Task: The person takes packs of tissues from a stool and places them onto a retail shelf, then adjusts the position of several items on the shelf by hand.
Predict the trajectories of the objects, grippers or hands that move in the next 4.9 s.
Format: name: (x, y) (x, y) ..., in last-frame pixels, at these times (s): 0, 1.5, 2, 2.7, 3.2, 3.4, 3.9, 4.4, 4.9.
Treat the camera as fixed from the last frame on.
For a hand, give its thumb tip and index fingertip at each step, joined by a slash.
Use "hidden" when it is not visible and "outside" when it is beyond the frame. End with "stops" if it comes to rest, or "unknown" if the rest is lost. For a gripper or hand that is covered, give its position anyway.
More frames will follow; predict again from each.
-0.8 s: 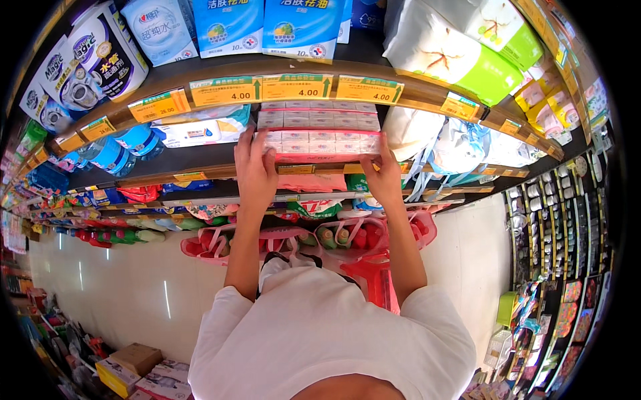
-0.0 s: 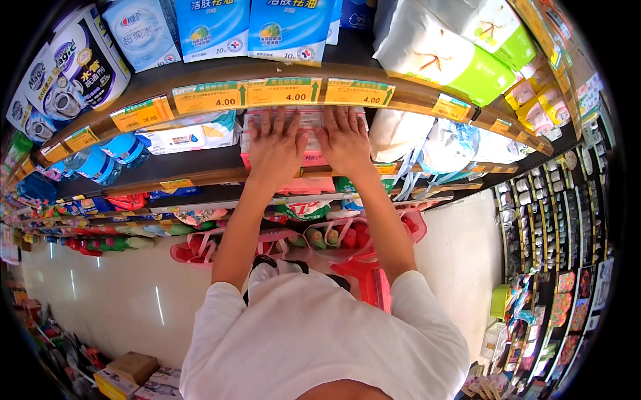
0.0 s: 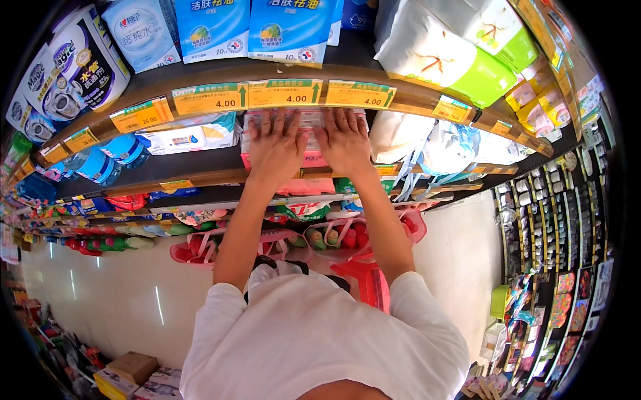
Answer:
left hand: (304, 135)/(295, 113) (298, 133)/(283, 113) (298, 133)/(281, 113) (297, 137)/(280, 113) (298, 135)/(280, 113) (298, 135)/(280, 113) (298, 134)/(280, 112) stops

